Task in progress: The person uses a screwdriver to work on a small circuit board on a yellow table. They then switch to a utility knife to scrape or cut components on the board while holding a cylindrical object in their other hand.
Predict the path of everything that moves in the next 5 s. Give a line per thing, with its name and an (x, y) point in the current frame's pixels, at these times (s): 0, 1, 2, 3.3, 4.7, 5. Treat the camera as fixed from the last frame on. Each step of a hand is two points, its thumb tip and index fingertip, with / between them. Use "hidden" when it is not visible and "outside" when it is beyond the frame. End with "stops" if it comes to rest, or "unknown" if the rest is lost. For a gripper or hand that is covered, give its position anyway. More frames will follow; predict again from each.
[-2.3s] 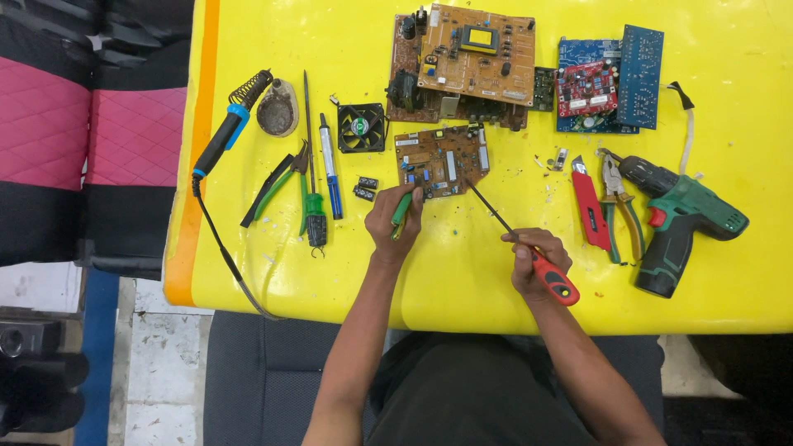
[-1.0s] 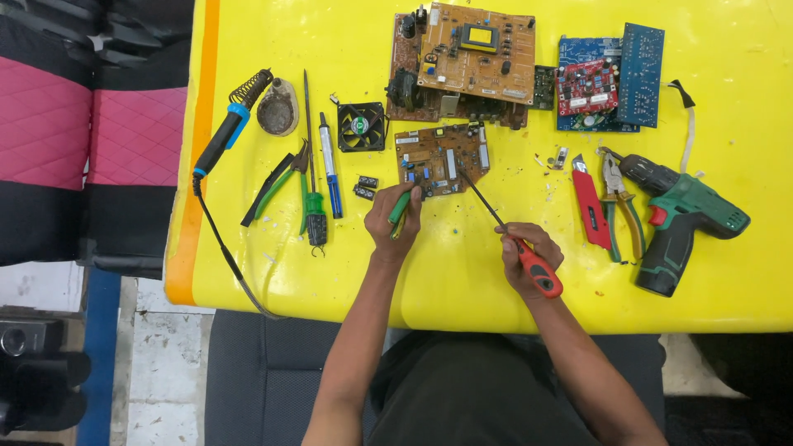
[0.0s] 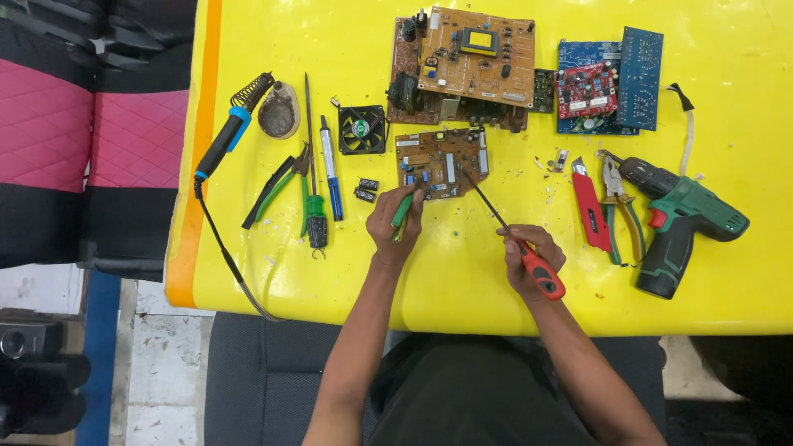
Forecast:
red-handled screwdriver: (529, 255) (532, 255) (533, 241) (531, 194) (529, 226) (521, 222)
small green-handled pliers: (403, 211) (402, 210) (401, 211) (399, 209) (402, 183) (406, 183)
left hand: (420, 191)/(414, 189) (417, 191)/(411, 188) (418, 191)/(412, 188) (418, 192)/(409, 190) (418, 162)/(412, 156) (425, 164)/(420, 158)
right hand: (509, 241)/(512, 233) (513, 239)/(516, 233) (514, 226)/(515, 221) (509, 183)/(511, 178) (511, 212)/(510, 208) (502, 210)/(505, 206)

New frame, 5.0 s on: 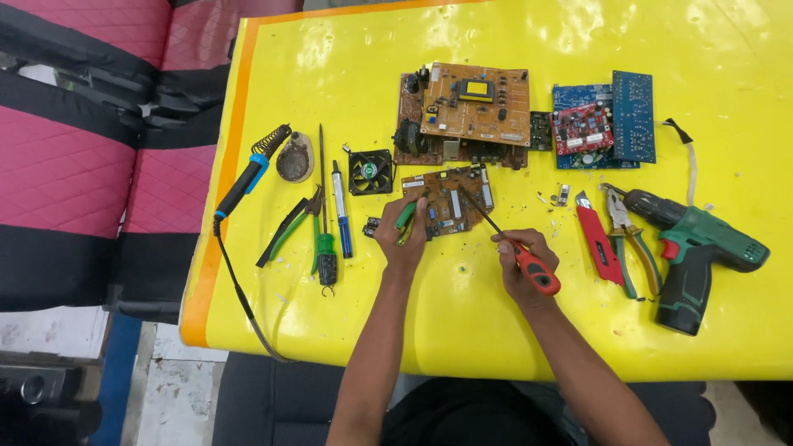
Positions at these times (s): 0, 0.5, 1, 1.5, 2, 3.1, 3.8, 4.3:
red-handled screwdriver: (522, 254) (515, 257) (514, 250) (530, 201) (530, 207) (533, 210) (550, 207) (559, 209)
right hand: (502, 242)/(505, 239) (496, 246)/(500, 240) (497, 241)/(501, 233) (511, 190)/(511, 190) (511, 201)/(515, 196) (513, 203)/(516, 198) (535, 195)/(535, 201) (545, 197)/(542, 204)

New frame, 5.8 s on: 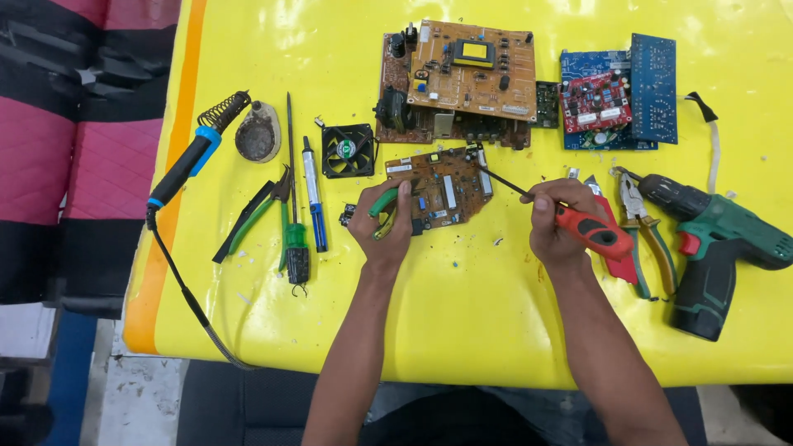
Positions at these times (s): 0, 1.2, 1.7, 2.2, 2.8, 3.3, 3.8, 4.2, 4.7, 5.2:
red-handled screwdriver: (560, 214) (542, 205) (548, 210) (547, 209) (531, 208) (539, 205) (544, 208) (561, 210) stops
small green-handled pliers: (387, 206) (392, 202) (390, 202) (393, 205) (397, 203) (397, 203) (397, 205) (387, 208) (384, 209) (404, 219)
left hand: (407, 184)/(401, 180) (413, 182)/(405, 173) (410, 182)/(402, 174) (418, 183)/(411, 178) (421, 184)/(413, 176) (420, 184)/(411, 174) (421, 185)/(413, 176) (409, 185)/(403, 181) (402, 187)/(400, 184) (431, 199)/(430, 200)
right hand: (538, 197)/(542, 201) (515, 192)/(521, 191) (520, 196)/(525, 197) (521, 195)/(523, 197) (509, 197)/(515, 194) (514, 196)/(518, 191) (521, 194)/(523, 196) (540, 195)/(538, 197) stops

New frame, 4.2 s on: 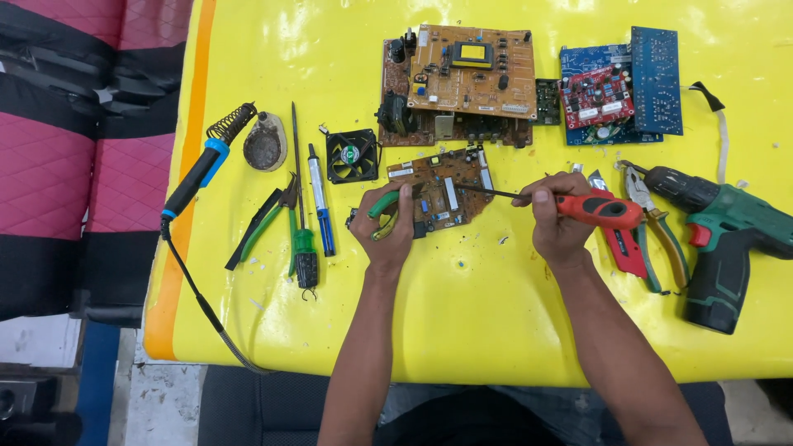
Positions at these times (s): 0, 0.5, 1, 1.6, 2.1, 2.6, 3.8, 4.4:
small green-handled pliers: (388, 209) (385, 210) (405, 220) stops
left hand: (409, 186)/(403, 183) (402, 189)/(400, 186) (431, 199)/(429, 200) (430, 201)/(431, 199) (430, 202)/(430, 202) (429, 196)/(432, 198) stops

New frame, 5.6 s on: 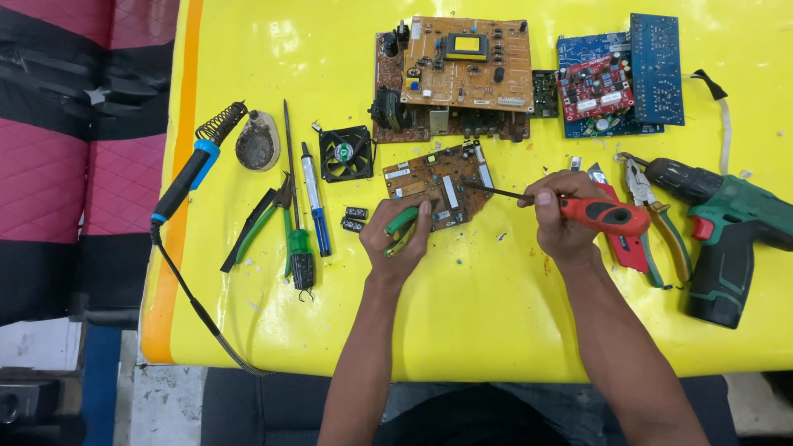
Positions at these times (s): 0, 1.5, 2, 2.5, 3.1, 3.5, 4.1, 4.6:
red-handled screwdriver: (565, 207) (566, 215) (570, 209) (572, 205) (557, 210) (573, 204) (574, 208) (583, 207)
small green-handled pliers: (403, 224) (407, 226) (407, 226) (403, 224) (394, 218) (377, 226) stops
left hand: (426, 202)/(426, 202) (433, 207)/(435, 207) (436, 207)/(437, 207) (432, 205)/(430, 205) (417, 196)/(413, 194) (396, 203)/(395, 203) (398, 206)/(400, 208) (400, 205)/(402, 205)

